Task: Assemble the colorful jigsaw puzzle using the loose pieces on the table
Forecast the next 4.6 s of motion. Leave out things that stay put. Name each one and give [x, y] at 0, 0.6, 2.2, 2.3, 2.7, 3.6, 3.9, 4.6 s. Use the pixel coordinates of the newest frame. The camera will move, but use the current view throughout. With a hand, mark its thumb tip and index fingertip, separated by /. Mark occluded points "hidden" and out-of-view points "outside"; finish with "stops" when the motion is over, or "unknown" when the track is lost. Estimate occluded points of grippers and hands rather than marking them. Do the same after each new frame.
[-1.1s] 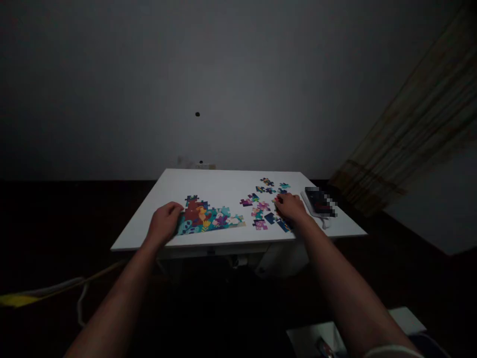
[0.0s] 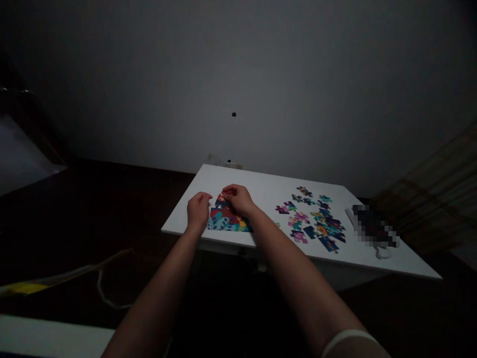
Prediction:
red and purple puzzle piece: [223, 197] [215, 203] stops
navy and red puzzle piece: hidden hidden hidden hidden hidden [302, 198] [227, 194] [217, 196]
right hand: [221, 196]/[222, 192] [218, 197]/[212, 197] [346, 215]/[339, 217] [355, 215]/[349, 219] [347, 217]/[340, 213] [298, 198]/[295, 194] [229, 190]/[227, 188] [221, 193]/[216, 188]

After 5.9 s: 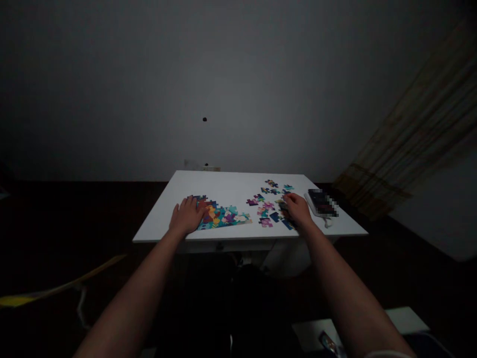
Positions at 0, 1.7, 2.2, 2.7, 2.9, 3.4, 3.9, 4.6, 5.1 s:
dark blue edge puzzle piece: hidden hidden hidden hidden [300, 216] [297, 210] [279, 207] [200, 198] [195, 195]

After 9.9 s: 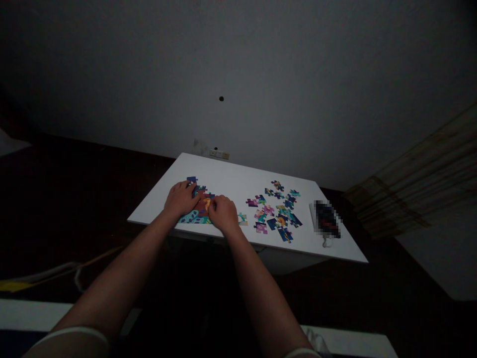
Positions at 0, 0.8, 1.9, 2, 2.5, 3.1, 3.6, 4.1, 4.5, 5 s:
left hand: [201, 193]/[198, 183] [203, 191]/[195, 183] [186, 180]/[186, 175] [187, 181]/[187, 176] [188, 182]/[188, 176] [191, 181]/[189, 180] [199, 188]/[192, 185] [203, 195]/[197, 184] stops
right hand: [211, 203]/[211, 205] [211, 203]/[211, 206] [211, 203]/[211, 207] [211, 203]/[211, 207] [211, 204]/[211, 206] [210, 203]/[211, 205] [210, 202]/[211, 203] [209, 201]/[210, 202] [203, 225]/[198, 217] [224, 240]/[228, 223]

